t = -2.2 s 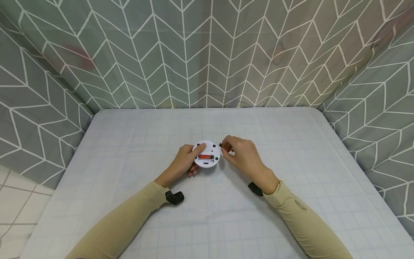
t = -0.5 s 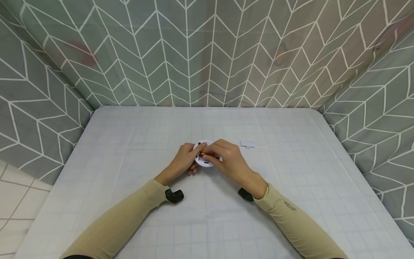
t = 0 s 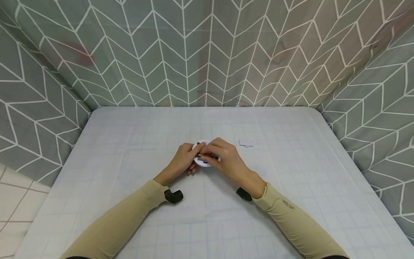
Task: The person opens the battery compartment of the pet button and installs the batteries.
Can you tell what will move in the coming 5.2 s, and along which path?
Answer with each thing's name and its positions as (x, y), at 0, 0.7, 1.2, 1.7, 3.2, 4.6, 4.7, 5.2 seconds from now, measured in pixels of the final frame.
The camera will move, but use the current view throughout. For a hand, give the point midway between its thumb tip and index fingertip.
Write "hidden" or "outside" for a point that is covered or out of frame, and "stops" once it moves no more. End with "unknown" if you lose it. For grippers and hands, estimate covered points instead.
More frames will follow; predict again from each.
right hand: (200, 157) (200, 159) (199, 160) (197, 165) (200, 166) (220, 147) (223, 146) (235, 140)

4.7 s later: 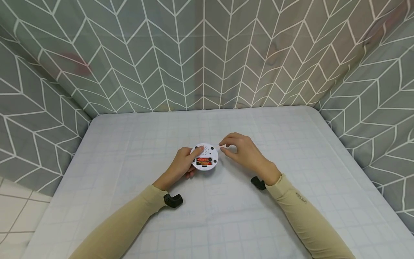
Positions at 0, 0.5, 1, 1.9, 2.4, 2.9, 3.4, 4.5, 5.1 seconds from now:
white battery cover: (244, 144) (244, 144) (245, 144) (244, 145) (237, 145) (232, 146) (228, 147) (217, 154) (213, 158)
right hand: (220, 148) (233, 142) (242, 145) (243, 147) (236, 147) (231, 149) (226, 150) (215, 157) (211, 161)

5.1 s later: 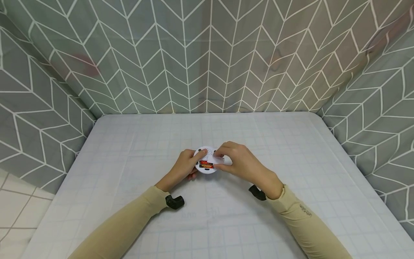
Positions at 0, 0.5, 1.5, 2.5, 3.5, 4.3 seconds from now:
white battery cover: (216, 160) (213, 161) (209, 163) (206, 165) stops
right hand: (214, 163) (210, 166) (208, 167) (205, 170) (207, 163) (206, 159)

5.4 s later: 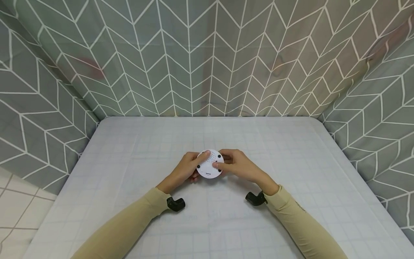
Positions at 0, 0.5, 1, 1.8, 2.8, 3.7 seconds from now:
round white and blue pet button: (210, 163) (211, 159) (210, 159) (210, 155) (212, 160) (212, 164)

